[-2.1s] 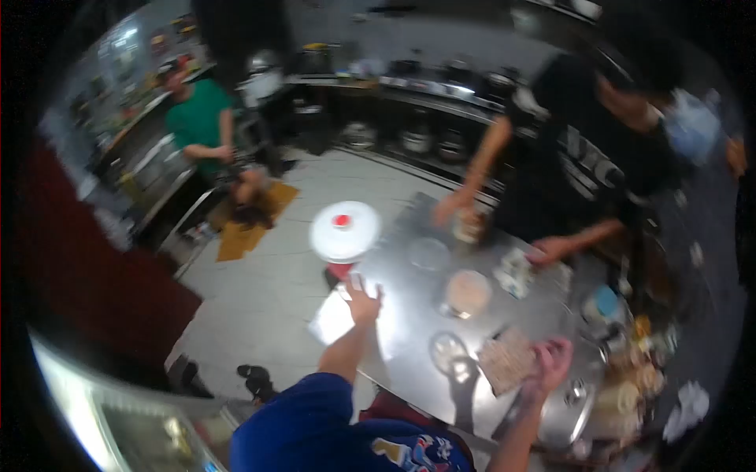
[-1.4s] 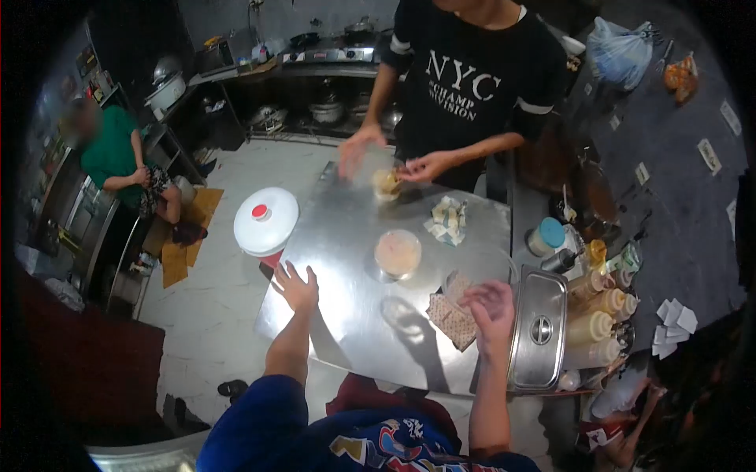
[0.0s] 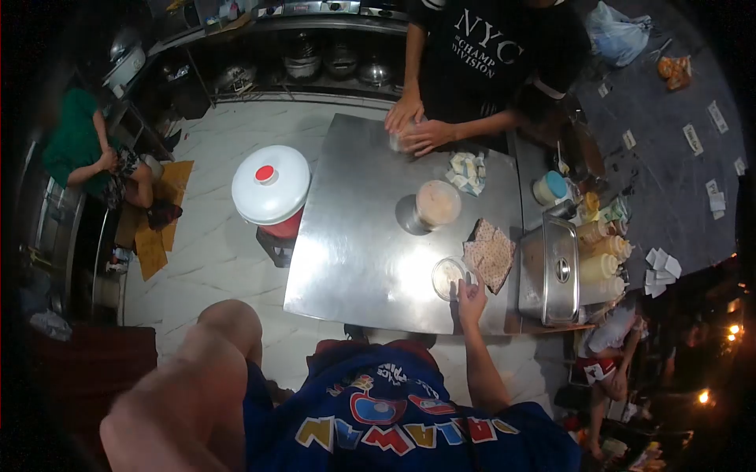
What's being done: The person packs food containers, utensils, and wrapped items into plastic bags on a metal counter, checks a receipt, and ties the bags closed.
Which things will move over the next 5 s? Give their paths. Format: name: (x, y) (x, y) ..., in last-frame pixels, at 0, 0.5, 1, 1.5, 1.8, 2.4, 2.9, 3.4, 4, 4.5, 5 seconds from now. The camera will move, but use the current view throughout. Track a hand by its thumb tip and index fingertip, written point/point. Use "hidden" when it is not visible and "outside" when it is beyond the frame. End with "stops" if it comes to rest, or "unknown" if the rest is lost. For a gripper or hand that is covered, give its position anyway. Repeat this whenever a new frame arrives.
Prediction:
clear tub of yellow food: (402, 138) (402, 138) (402, 138) (402, 138) (402, 138) (402, 138) (402, 138) (402, 138) (390, 198) (384, 200) (379, 201)
clear round plastic lid: (450, 280) (451, 278) (477, 247) (440, 203) (437, 199) (437, 198) (437, 199) (479, 153) stops
right hand: (460, 282)/(474, 272) (461, 282)/(473, 272) (493, 251)/(493, 245) (453, 209)/(460, 212) (448, 199)/(460, 202) (424, 216)/(457, 190) (422, 218)/(456, 193) (412, 283)/(426, 268) (420, 279)/(431, 269) (421, 281)/(430, 271) (419, 284)/(427, 277)

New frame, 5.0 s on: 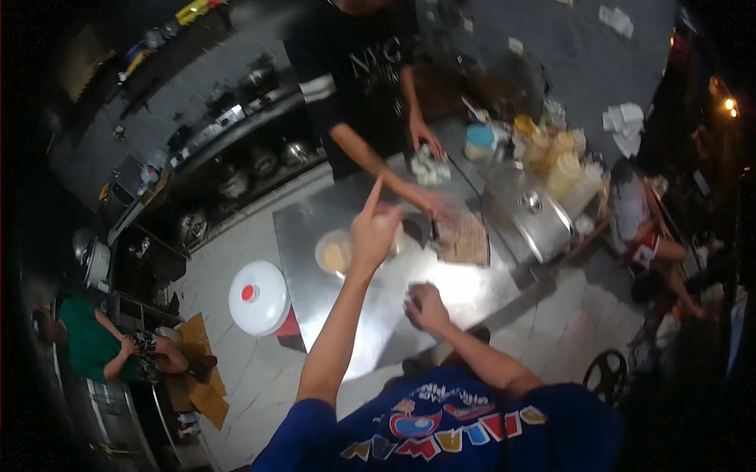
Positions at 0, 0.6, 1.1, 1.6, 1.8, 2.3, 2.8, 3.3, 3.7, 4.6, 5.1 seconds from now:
left hand: (398, 215)/(380, 181) (486, 368)/(490, 363) (420, 387)/(413, 391) (612, 277)/(608, 268) (706, 241)/(719, 221) unknown
right hand: (409, 305)/(411, 294) (506, 360)/(507, 355) (537, 356)/(531, 356) (527, 354)/(529, 352) (521, 326)/(523, 325) (681, 356)/(679, 355) unknown

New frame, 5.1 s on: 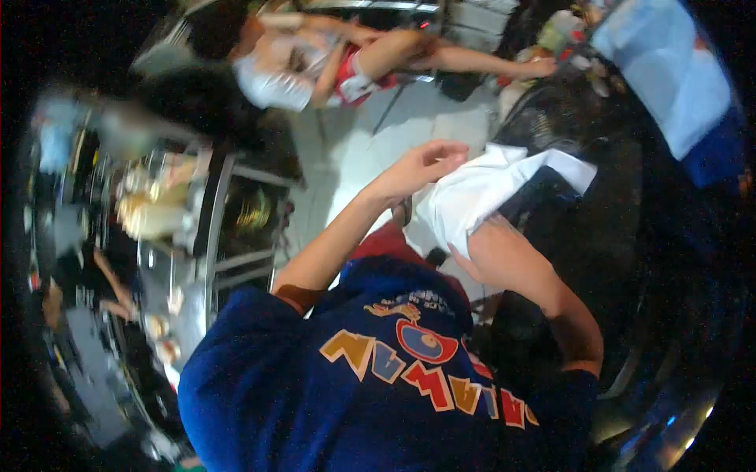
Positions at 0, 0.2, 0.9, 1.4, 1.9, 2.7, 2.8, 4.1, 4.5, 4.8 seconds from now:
white plastic bag: (478, 195) (404, 236) (236, 316) (198, 339) (188, 317) (197, 313) (196, 313) (171, 327) (149, 341) (175, 315)
white plastic bag: hidden hidden hidden hidden hidden hidden hidden (156, 331) (166, 321) (199, 321)
left hand: (459, 161)/(464, 151) (364, 223)/(387, 227) (192, 351)/(186, 344) (153, 352)/(148, 350) (138, 331)/(133, 330) (153, 341)/(156, 340) (151, 341)/(155, 340) (137, 342)/(141, 341) (131, 359)/(133, 355) (140, 329)/(143, 330)
right hand: (454, 254)/(448, 232) (388, 302)/(379, 282) (189, 349)/(184, 338) (156, 328)/(157, 332) (153, 330)/(158, 326) (156, 343)/(158, 342) (155, 340)/(156, 339) (147, 320)/(147, 315) (165, 329)/(170, 323) (194, 330)/(204, 322)

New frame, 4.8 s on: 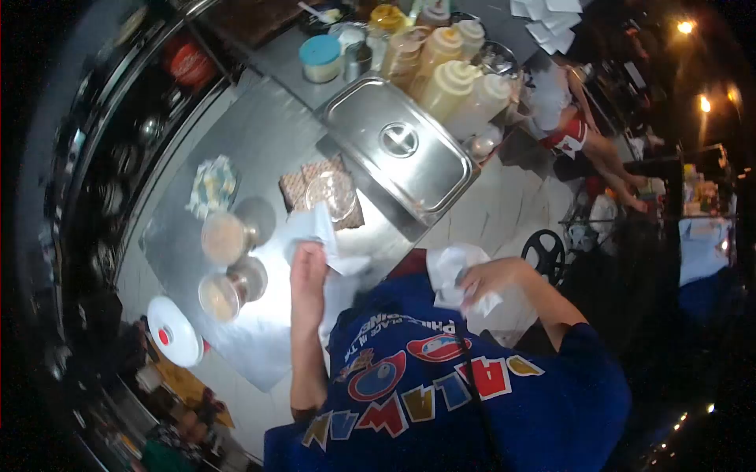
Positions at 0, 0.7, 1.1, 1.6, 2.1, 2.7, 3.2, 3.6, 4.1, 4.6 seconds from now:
white plastic bag: (317, 238) (409, 176) (408, 179) (364, 234) (310, 296) (297, 297) (284, 256) (289, 239) (273, 246) (274, 186)
white plastic bag: (461, 277) (501, 109) (484, 141) stops
left hand: (315, 252)/(320, 255) (390, 181)/(389, 186) (394, 184)/(395, 189) (349, 238)/(349, 242) (284, 295)/(296, 288) (275, 285)/(284, 283) (266, 246)/(274, 244) (261, 234)/(265, 231) (257, 218)/(251, 206) (218, 174)/(230, 156)
right hand: (468, 290)/(466, 281) (469, 126)/(474, 120) (512, 142)/(509, 136) (359, 235)/(353, 228) (303, 295)/(303, 287) (281, 283)/(285, 278) (274, 238)/(279, 236) (291, 211)/(296, 212) (282, 230)/(274, 224) (310, 169)/(293, 155)

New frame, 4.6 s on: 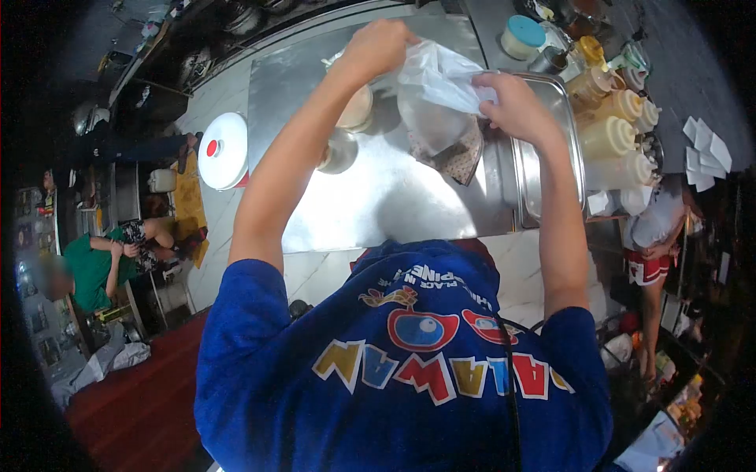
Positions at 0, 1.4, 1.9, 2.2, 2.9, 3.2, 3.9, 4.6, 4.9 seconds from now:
clear tub of rice with reddish food: (356, 109) (356, 109) (356, 109) (356, 109) (374, 119) (425, 148) (438, 173) (431, 150) (436, 140)
white plastic bag: (439, 92) (492, 344) (440, 328) (376, 311) (350, 233) (371, 210) (369, 151) (411, 149) (429, 154)
left hand: (398, 47)/(416, 43) (456, 348)/(487, 352) (426, 329)/(438, 325) (358, 293)/(355, 284) (331, 218)/(340, 205) (348, 192)/(361, 169) (408, 166)/(429, 136) (388, 215)/(396, 205) (414, 207)/(433, 214)
right hand: (486, 102)/(478, 82) (469, 368)/(474, 359) (429, 313)/(431, 304) (370, 280)/(381, 258) (390, 105)/(387, 101) (465, 139)/(449, 126) (463, 165)/(455, 152) (453, 147)/(450, 132) (463, 135)/(463, 123)

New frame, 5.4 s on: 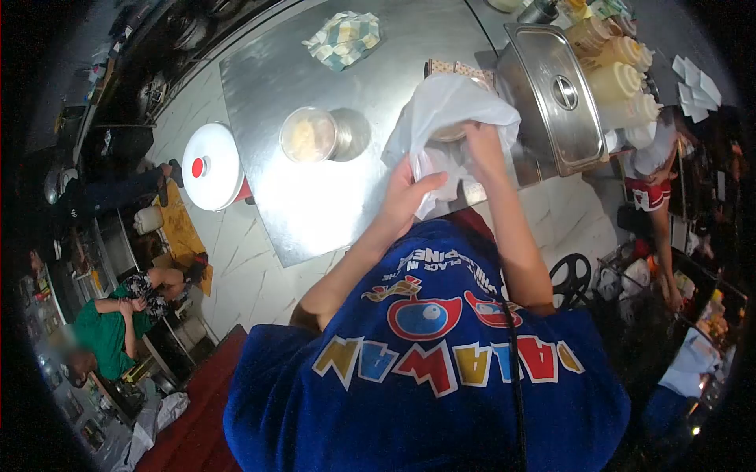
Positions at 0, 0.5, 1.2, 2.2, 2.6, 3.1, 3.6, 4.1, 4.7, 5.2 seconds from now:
clear tub of rice with reddish food: (450, 124) (406, 177) (406, 177) (406, 177) (406, 177) hidden hidden hidden (416, 175) (433, 165)
clear tub of yellow food: (310, 136) (310, 136) (310, 136) (306, 124) (467, 146) (414, 190) (385, 175) (379, 173) (371, 170) (384, 166)
white plastic bag: (449, 132) (429, 144) (407, 159) (387, 186) (389, 178) (391, 160) (395, 166) (409, 162) (414, 169) (419, 162)
left hand: (444, 181)/(442, 155) (389, 144)/(386, 106) (353, 179)/(369, 154) (301, 144)/(283, 130) (343, 191)/(321, 136) (349, 184)/(347, 164) (330, 171)/(330, 150) (323, 179)/(320, 170) (333, 153)/(325, 136) (351, 168)/(353, 158)
right hand: (458, 118)/(463, 106) (502, 135)/(495, 133) (386, 158)/(376, 145) (294, 109)/(301, 95) (501, 131)/(490, 104) (435, 168)/(423, 160) (380, 154)/(380, 144) (399, 161)/(406, 152) (482, 172)/(482, 152) (497, 146)/(485, 140)

